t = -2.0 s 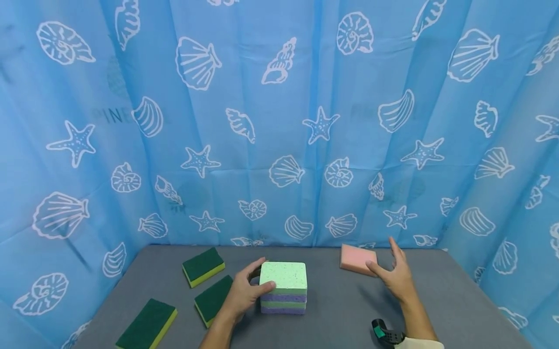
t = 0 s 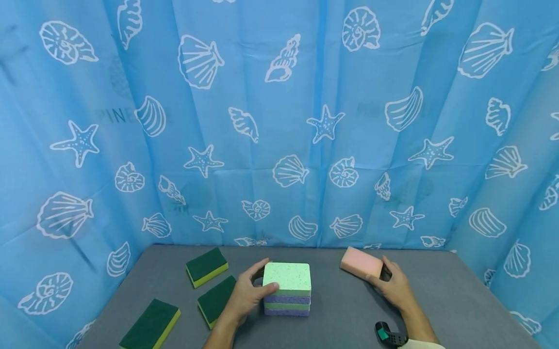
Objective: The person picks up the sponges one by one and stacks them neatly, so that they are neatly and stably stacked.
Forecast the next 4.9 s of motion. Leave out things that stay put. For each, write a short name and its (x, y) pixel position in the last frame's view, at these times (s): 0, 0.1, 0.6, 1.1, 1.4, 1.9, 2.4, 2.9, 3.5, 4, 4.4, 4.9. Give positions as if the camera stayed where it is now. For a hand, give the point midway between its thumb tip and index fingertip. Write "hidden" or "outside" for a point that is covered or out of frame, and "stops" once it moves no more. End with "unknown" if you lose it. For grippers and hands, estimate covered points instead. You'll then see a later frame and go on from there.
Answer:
pink sponge: (362, 264) (362, 263) (368, 259) (379, 254) (381, 250) (381, 245) (372, 244) (358, 244) (323, 247) (306, 252) (296, 256) (290, 264)
right hand: (381, 266) (382, 266) (390, 262) (401, 257) (403, 253) (404, 249) (395, 248) (381, 247) (346, 248) (329, 252) (318, 255) (310, 260)

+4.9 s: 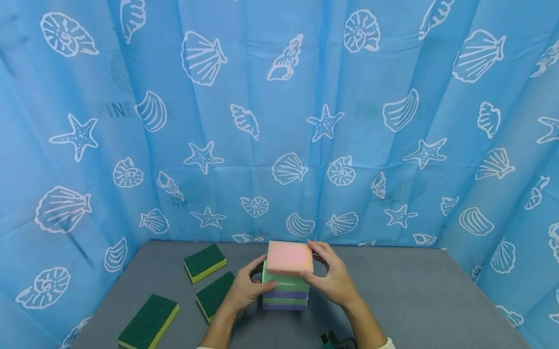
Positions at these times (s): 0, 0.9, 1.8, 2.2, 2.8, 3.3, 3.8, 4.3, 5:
left hand: (277, 267) (277, 267) (277, 267) (268, 266) (202, 258) (147, 278) (129, 305) (131, 317) (140, 333)

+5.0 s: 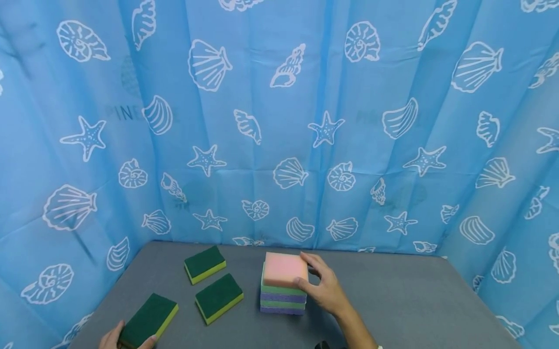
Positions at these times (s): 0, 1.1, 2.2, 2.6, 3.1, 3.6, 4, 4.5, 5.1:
green and yellow scouring sponge: (148, 322) (158, 304) (212, 264) (235, 256) (262, 250) (278, 254) (287, 257) (290, 261) (291, 263)
left hand: (139, 332) (146, 309) (201, 263) (225, 254) (250, 248) (265, 247) (274, 247) (279, 251) (280, 253)

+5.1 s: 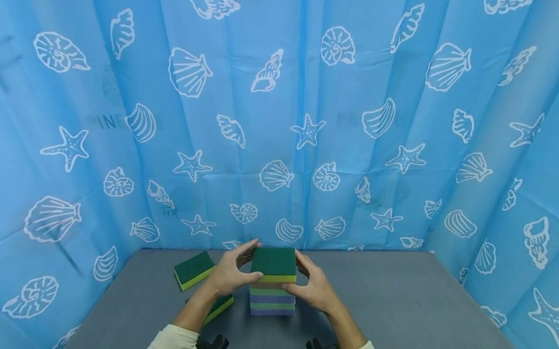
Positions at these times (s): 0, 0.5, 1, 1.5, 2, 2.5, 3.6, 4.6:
left hand: (266, 255) (266, 254) (266, 254) (266, 253) (266, 253) (256, 245) (174, 253) (189, 276)
right hand: (291, 264) (292, 264) (300, 256) (293, 248) (287, 253) stops

